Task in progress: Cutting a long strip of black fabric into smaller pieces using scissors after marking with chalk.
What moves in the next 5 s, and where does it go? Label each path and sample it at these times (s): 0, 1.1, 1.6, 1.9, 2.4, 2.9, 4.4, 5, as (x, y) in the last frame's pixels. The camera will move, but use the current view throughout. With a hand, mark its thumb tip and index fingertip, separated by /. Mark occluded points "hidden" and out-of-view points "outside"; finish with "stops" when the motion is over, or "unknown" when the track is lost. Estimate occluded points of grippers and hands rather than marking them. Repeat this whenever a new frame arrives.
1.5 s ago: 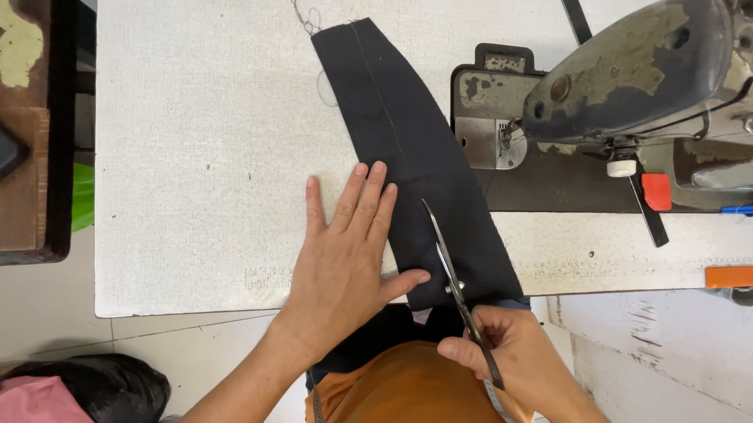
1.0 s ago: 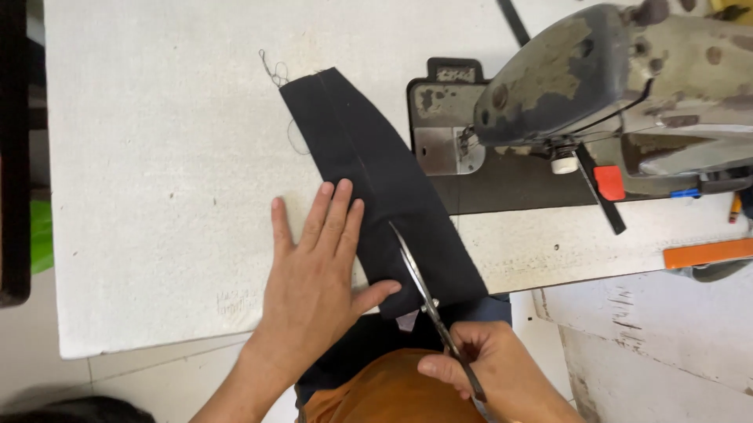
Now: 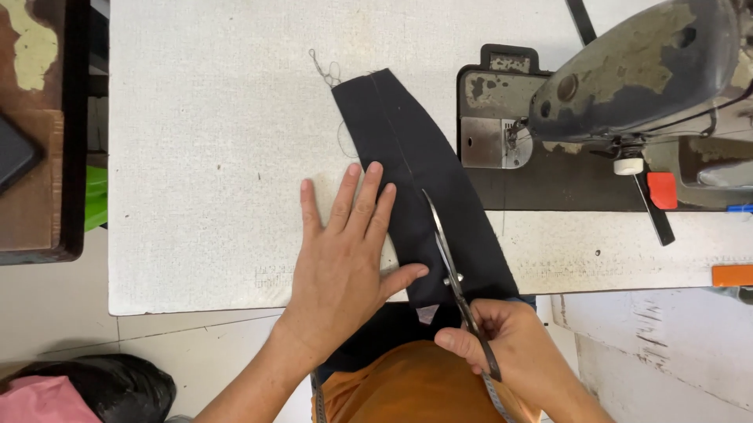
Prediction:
metal tailor's scissors: (455, 282) (445, 246) (438, 223) (434, 205) (425, 182) (417, 161) (490, 321) (514, 309)
long black fabric strip: (421, 190) (413, 181) (413, 181) (413, 181) (413, 181) (413, 181) (436, 169) (479, 224)
left hand: (430, 270)/(395, 183) (415, 217)/(384, 124) (413, 218)/(378, 122) (413, 217)/(379, 123) (409, 216)/(379, 123) (409, 211)/(377, 125) (420, 57)/outside (420, 300)/(420, 313)
right hand: (435, 331)/(485, 352) (426, 292)/(452, 319) (416, 269)/(456, 295) (410, 249)/(467, 273) (401, 223)/(454, 253) (390, 199)/(437, 236) (494, 353)/(518, 387) (513, 336)/(536, 372)

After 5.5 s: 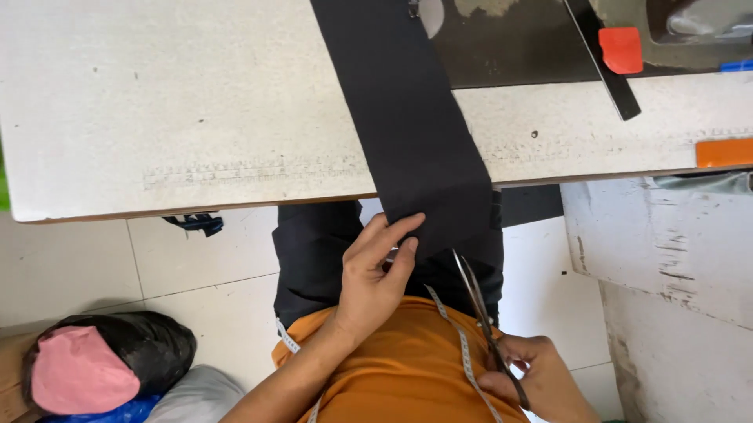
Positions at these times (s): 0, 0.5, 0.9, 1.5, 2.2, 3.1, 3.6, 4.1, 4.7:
metal tailor's scissors: (486, 327) (454, 286) (452, 288) (453, 291) (450, 282) (448, 278) (444, 274) stops
long black fabric strip: (406, 118) (410, 132) (413, 136) (412, 141) (407, 132) (400, 130) (396, 127) (391, 121) (384, 122)
left hand: (412, 240)/(418, 213) (431, 245)/(424, 212) (430, 249)/(419, 210) (428, 252)/(418, 209) (432, 255)/(419, 210) (427, 253)/(418, 212) (426, 250)/(416, 208) (420, 243)/(411, 202) (418, 246)/(407, 204)
right hand: (476, 372)/(509, 378) (437, 338)/(462, 337) (434, 339)/(459, 338) (432, 341)/(461, 341) (429, 330)/(461, 335) (428, 321)/(466, 334) (422, 322)/(451, 326) (420, 320)/(453, 327) (418, 320)/(446, 326)

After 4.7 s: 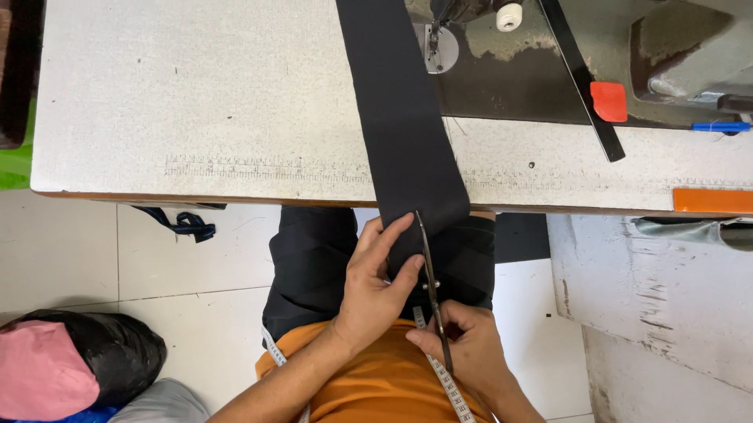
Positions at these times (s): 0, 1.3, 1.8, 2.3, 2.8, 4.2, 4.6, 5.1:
long black fabric strip: (404, 132) (402, 133) (408, 135) (403, 136) (404, 133) (409, 144) (407, 152) (411, 167)
left hand: (417, 256)/(412, 215) (416, 260)/(409, 215) (421, 257)/(418, 213) (417, 244)/(414, 210) (411, 236)/(412, 208) (420, 247)/(420, 209) (421, 244)/(422, 214) (423, 253)/(420, 215)
right hand: (409, 333)/(436, 342) (406, 331)/(437, 340) (410, 333)/(443, 347) (410, 336)/(455, 353) (409, 331)/(453, 354) (410, 336)/(459, 358) stops

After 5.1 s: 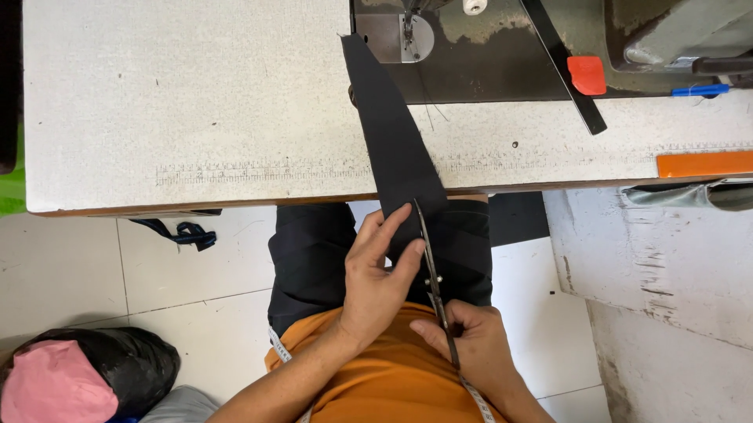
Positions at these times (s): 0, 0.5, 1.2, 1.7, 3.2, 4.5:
metal tailor's scissors: (434, 281) (433, 275) (432, 274) (431, 278) (430, 267) (269, 270)
long black fabric strip: (398, 159) (398, 164) (395, 172) (398, 174) (397, 189) (176, 249)
left hand: (416, 242)/(410, 204) (417, 247)/(408, 200) (413, 237)/(404, 197) (412, 234)/(403, 197) (407, 232)/(403, 195) (216, 278)/(163, 243)
right hand: (414, 324)/(462, 343) (411, 322)/(454, 336) (409, 320)/(454, 334) (409, 321)/(447, 335) (406, 314)/(446, 329) (257, 346)/(318, 332)

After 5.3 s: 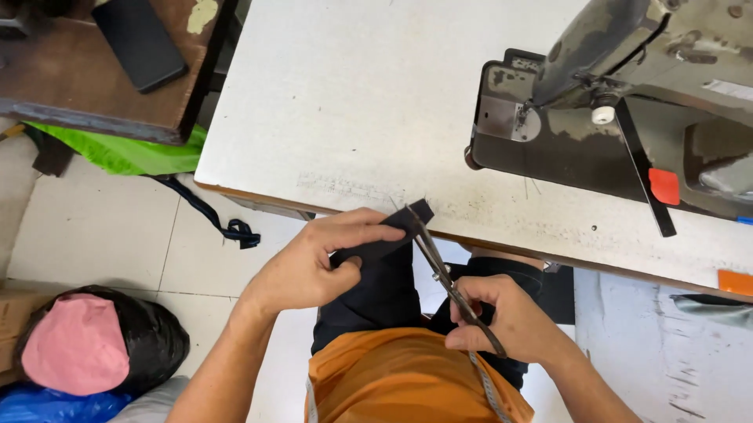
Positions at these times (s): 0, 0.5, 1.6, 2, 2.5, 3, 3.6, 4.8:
metal tailor's scissors: (444, 274) (483, 265) (612, 172) (615, 171) (615, 171) (615, 171) (615, 171) (508, 355)
long black fabric strip: (382, 239) hidden (427, 92) (412, 52) (429, 80) (451, 77) (454, 93) (458, 169)
right hand: (439, 336)/(461, 326) (481, 304)/(529, 313) (565, 206)/(581, 188) (465, 177)/(465, 173) (566, 247)/(558, 238) (485, 246)/(497, 195) (511, 229)/(511, 197) (498, 408)/(511, 405)

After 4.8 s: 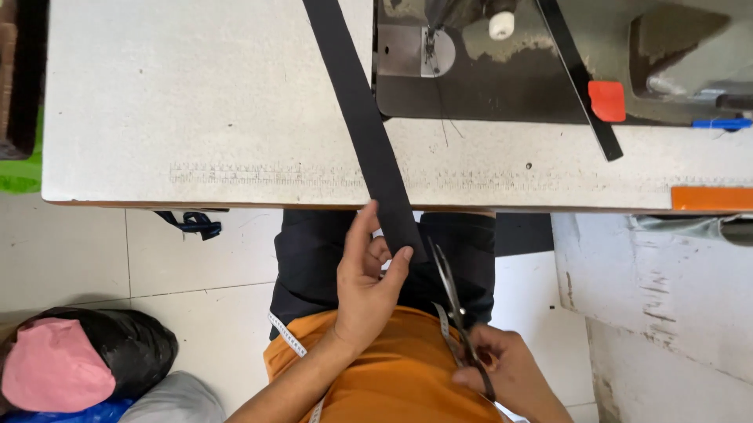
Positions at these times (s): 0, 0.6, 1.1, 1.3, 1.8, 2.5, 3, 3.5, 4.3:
metal tailor's scissors: (458, 315) (445, 301) (529, 165) (524, 145) (520, 150) stops
long black fabric strip: (365, 123) (371, 138) (361, 118) (359, 110) (292, 121) (217, 198) (232, 190) (229, 192) (264, 176)
left hand: (406, 252)/(383, 211) (420, 257)/(418, 226) (397, 257)/(401, 232) (379, 232)/(373, 217) (175, 283)/(173, 249) (70, 224)/(68, 214) (123, 199)/(124, 198) (179, 192)/(178, 185) (158, 288)/(155, 285)
right hand: (450, 371)/(465, 363) (431, 352)/(458, 355) (515, 219)/(537, 242) (525, 200)/(536, 186) (219, 238)/(214, 254) (219, 192)/(211, 200) (223, 173)/(216, 188) (217, 179)/(209, 197) (356, 86)/(342, 94)

